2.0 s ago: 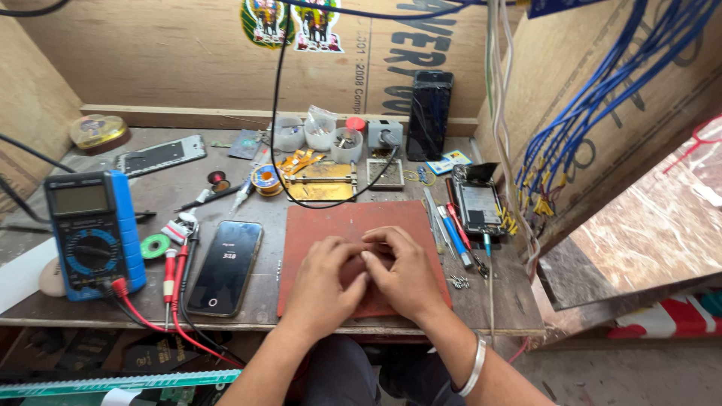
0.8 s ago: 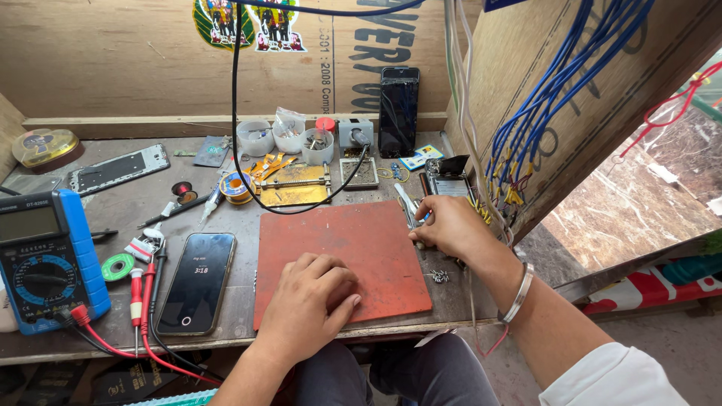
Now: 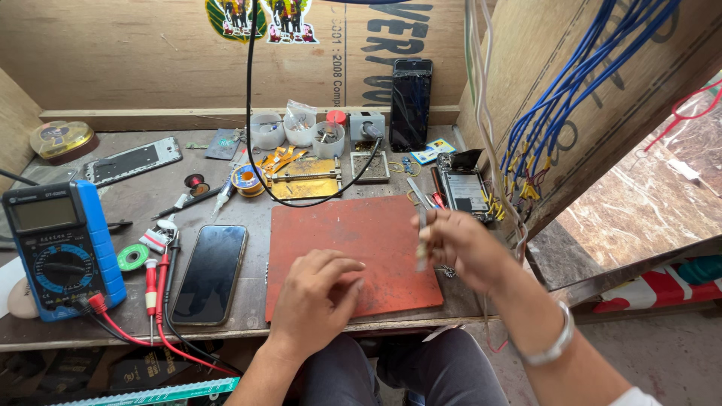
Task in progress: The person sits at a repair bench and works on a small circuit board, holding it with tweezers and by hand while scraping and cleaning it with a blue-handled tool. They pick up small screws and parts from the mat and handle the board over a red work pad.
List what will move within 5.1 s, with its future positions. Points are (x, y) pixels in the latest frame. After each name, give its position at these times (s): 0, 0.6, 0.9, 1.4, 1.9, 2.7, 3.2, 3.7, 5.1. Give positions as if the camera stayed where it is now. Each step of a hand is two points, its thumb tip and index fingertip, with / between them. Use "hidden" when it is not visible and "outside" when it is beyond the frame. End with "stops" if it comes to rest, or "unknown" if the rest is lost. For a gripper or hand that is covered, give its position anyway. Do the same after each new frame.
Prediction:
silver metal-handled scraper tool: (423, 239) (428, 279) (430, 278) (491, 236) (488, 252) (491, 274) (489, 284) (436, 241) (422, 218)
left hand: (355, 284)/(357, 269) (201, 268)/(179, 257) (260, 289)/(251, 264) (260, 276)/(251, 252) (251, 261)/(249, 236) (254, 259)/(241, 228) (405, 219)/(395, 214) (373, 224)/(369, 215) (339, 266)/(336, 260)
right hand: (425, 227)/(415, 223) (414, 283)/(405, 272) (416, 280)/(410, 267) (471, 238)/(469, 220) (473, 255)/(469, 237) (478, 281)/(472, 264) (474, 293)/(470, 272) (413, 268)/(420, 214) (403, 170)/(408, 163)

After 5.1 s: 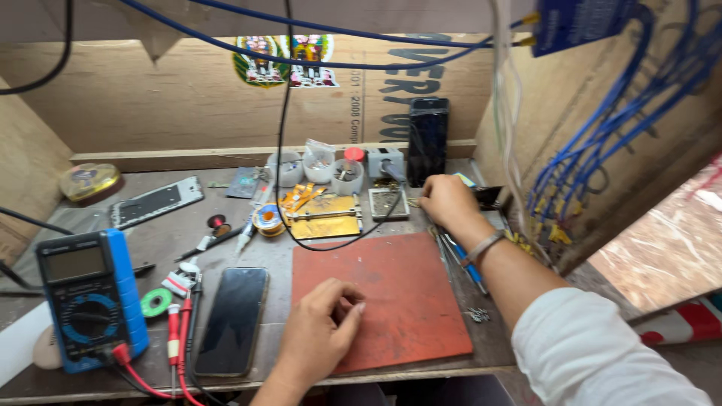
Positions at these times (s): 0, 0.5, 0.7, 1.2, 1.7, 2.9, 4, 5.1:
small blue circuit board: hidden (415, 202) (394, 271) (376, 303) stops
left hand: (360, 306)/(357, 300) (358, 310)/(357, 305) (362, 310)/(359, 297) (366, 316)/(365, 296) (367, 317)/(368, 294) (368, 318)/(368, 304) (374, 333)/(366, 325) (375, 330)/(367, 308)
right hand: (420, 202)/(424, 194) (425, 208)/(423, 199) (401, 266)/(405, 262) (396, 303)/(391, 297) (402, 303)/(393, 296) (399, 306)/(391, 299) (392, 306)/(381, 290) (392, 307)/(383, 289)

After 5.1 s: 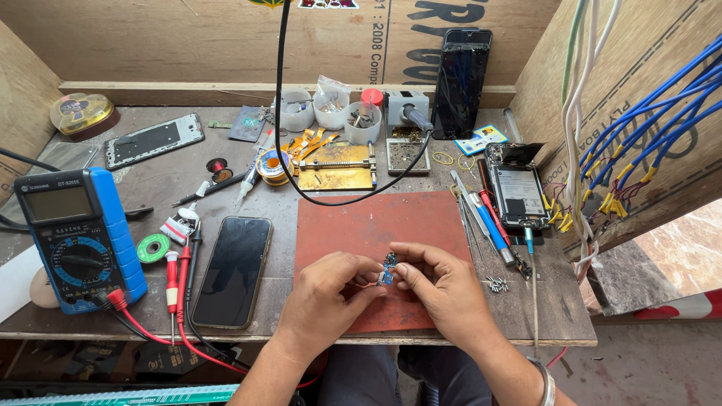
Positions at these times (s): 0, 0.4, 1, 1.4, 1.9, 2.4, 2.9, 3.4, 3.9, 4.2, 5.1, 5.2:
left hand: (382, 291)/(376, 268) (379, 288)/(374, 267) (379, 285)/(374, 268) (376, 280)/(372, 263) (369, 271)/(370, 258) (370, 273)/(370, 254) (371, 274)/(371, 256) (372, 274)/(370, 256) (372, 275)/(370, 257) stops

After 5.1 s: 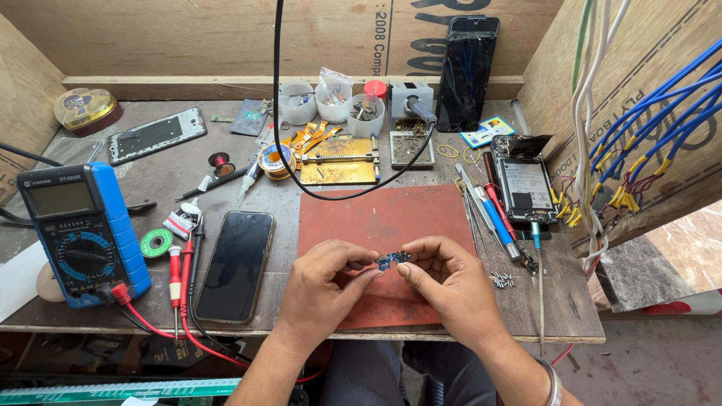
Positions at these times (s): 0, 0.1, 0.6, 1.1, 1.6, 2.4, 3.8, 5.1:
small blue circuit board: (393, 259) (393, 259) (390, 264) (388, 259) (367, 241) (350, 239) (353, 231) (374, 239)
charging cable with teal plug: (535, 232) (535, 232) (535, 232) (535, 232) (535, 232) (535, 232) (507, 215) (416, 273)
left hand: (377, 272)/(374, 256) (377, 272)/(373, 258) (372, 274)/(367, 267) (382, 270)/(374, 262) (362, 251)/(367, 230) (354, 250)/(354, 233) (359, 242)/(357, 227) (376, 250)/(370, 220)
right hand: (404, 268)/(405, 252) (404, 270)/(405, 251) (404, 271)/(402, 260) (400, 264)/(396, 259) (435, 281)/(438, 267) (528, 258)/(533, 251) (492, 212)/(504, 223) (413, 273)/(404, 262)

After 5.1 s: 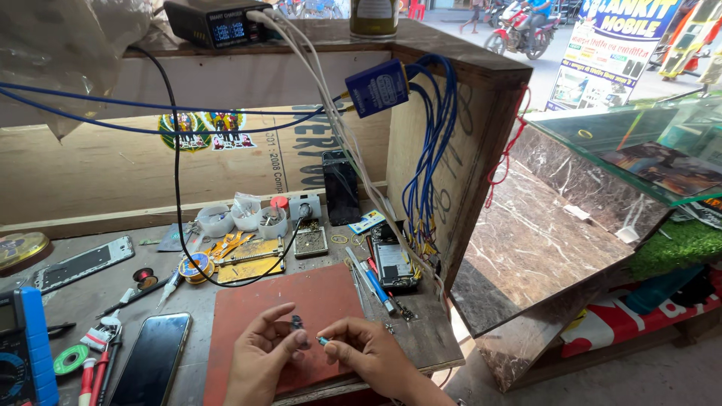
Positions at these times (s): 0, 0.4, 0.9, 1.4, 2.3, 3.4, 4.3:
small blue circuit board: (298, 327) (307, 331) (310, 334) (312, 333) (315, 338) (329, 323) (331, 325)
left hand: (300, 336)/(294, 310) (306, 344)/(298, 314) (311, 349)/(303, 315) (311, 347)/(302, 315) (311, 350)/(301, 316) (320, 348)/(317, 317) (322, 341)/(325, 327)
right hand: (328, 346)/(322, 339) (329, 349)/(322, 350) (330, 348)/(323, 344) (329, 350)/(322, 343) (329, 353)/(323, 349) (344, 339)/(337, 337) (344, 341)/(336, 341)

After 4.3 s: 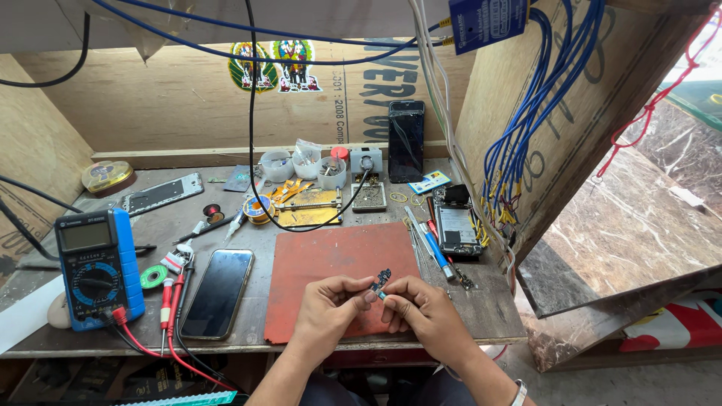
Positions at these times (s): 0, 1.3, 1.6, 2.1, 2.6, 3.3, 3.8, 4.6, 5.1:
small blue circuit board: (380, 281) (376, 281) (373, 280) (371, 275) (369, 273) (369, 271) (374, 276) (378, 279) (370, 275)
left hand: (371, 295)/(374, 282) (369, 293)/(368, 280) (367, 292)/(367, 276) (363, 288)/(363, 275) (362, 287)/(362, 277) (359, 281)/(362, 273) (365, 285)/(368, 278) (369, 293)/(374, 279) (363, 290)/(358, 276)
right hand: (392, 298)/(384, 297) (382, 296)/(379, 290) (381, 301)/(379, 288) (382, 304)/(377, 280) (388, 303)/(375, 282) (385, 310)/(382, 289) (381, 308)/(379, 293) (376, 310)/(380, 299) (382, 305)/(386, 297)

